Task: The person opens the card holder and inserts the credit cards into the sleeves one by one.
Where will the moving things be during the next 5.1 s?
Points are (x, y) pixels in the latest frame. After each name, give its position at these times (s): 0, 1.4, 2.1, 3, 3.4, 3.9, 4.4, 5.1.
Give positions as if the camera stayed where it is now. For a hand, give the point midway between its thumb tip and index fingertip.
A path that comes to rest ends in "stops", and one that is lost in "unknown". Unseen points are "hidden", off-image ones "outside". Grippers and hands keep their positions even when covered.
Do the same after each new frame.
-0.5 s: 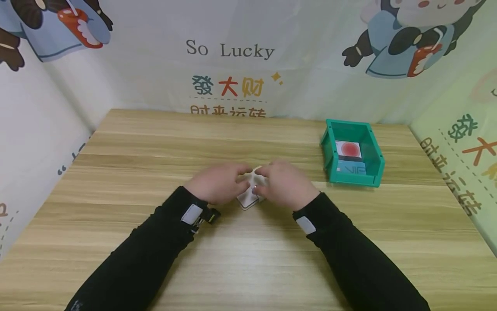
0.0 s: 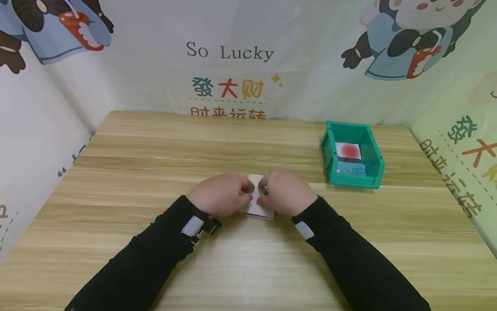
white card holder with snap strap: (257, 198) (260, 211) (260, 211) (261, 210) (264, 210) (264, 211) (265, 211) (258, 209)
left hand: (248, 191) (250, 207) (249, 209) (258, 212) (267, 216) (267, 211) (266, 213) (248, 196)
right hand: (252, 193) (255, 201) (262, 204) (275, 207) stops

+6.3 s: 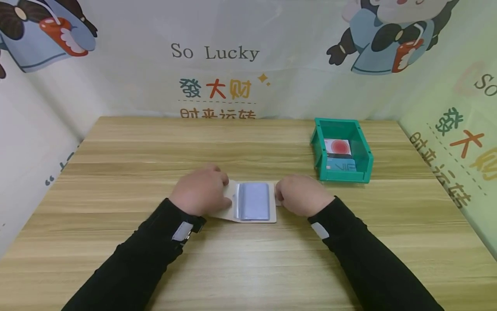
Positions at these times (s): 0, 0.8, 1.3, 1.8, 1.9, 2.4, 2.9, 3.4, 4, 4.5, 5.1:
green plastic bin: (342, 151) (342, 151) (342, 151) (342, 151) (342, 151) (337, 151) (333, 153) stops
blue credit card: (341, 164) (341, 164) (341, 164) (341, 164) (341, 164) (341, 164) (341, 164) (317, 164) (317, 164) (317, 164) (323, 155)
right hand: (273, 197) (269, 199) (297, 149) (322, 159) (321, 166) (307, 170) (313, 156) (314, 161) (315, 158) (313, 158) (317, 149)

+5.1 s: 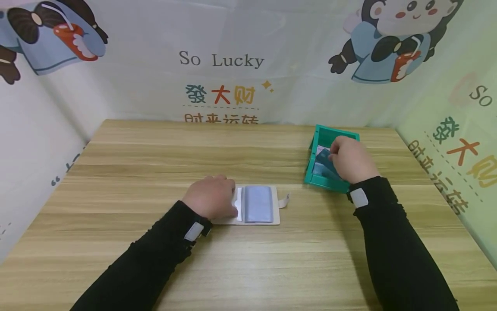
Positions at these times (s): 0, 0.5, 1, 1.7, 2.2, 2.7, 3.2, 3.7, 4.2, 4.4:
blue credit card: (327, 159) (292, 170) (261, 187) (235, 195) (238, 200) (242, 201) (245, 201) (246, 201) (251, 203) (253, 202)
left hand: (228, 199) (239, 175) (249, 172) (229, 178) (232, 182) (232, 184) (233, 184) (235, 185) (236, 187) (237, 188)
right hand: (319, 154) (287, 153) (259, 170) (263, 204) stops

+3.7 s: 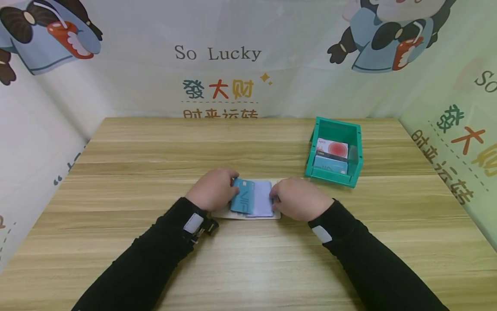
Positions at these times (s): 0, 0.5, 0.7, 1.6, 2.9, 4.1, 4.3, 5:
blue credit card: (243, 196) (248, 198) (250, 197) (257, 199) (257, 198) (237, 192) (238, 193) (239, 196)
left hand: (234, 180) (236, 183) (237, 184) (240, 190) (250, 190) (229, 173) (228, 176) (227, 187)
right hand: (264, 202) (264, 201) (264, 200) (262, 191) (259, 186) (258, 200) (259, 200) (288, 170)

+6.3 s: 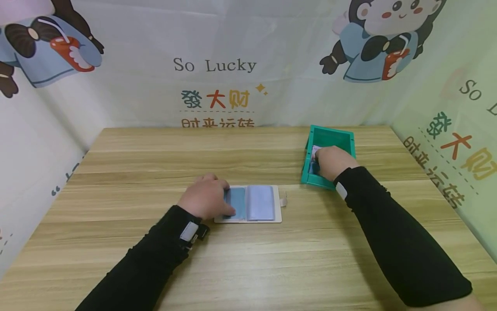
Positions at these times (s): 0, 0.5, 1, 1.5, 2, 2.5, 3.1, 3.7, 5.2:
blue credit card: (315, 167) (315, 167) (315, 166) (319, 164) (324, 154) (298, 160) (273, 186) (259, 198) (249, 204)
right hand: (308, 163) (310, 163) (310, 161) (311, 158) (315, 147) (290, 149) (261, 186) (250, 198) (244, 200)

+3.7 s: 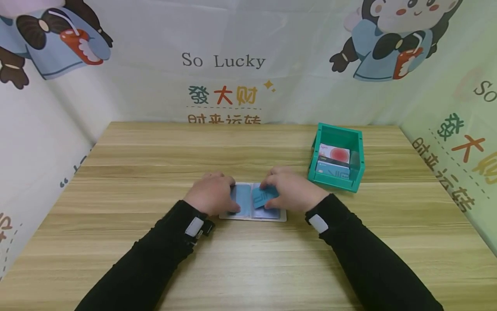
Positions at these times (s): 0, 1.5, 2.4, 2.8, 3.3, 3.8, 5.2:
blue credit card: (266, 196) (256, 202) (250, 202) (249, 201) (243, 198) stops
right hand: (256, 195) (249, 197) (245, 199) (250, 202) (242, 206) (251, 202) (317, 164)

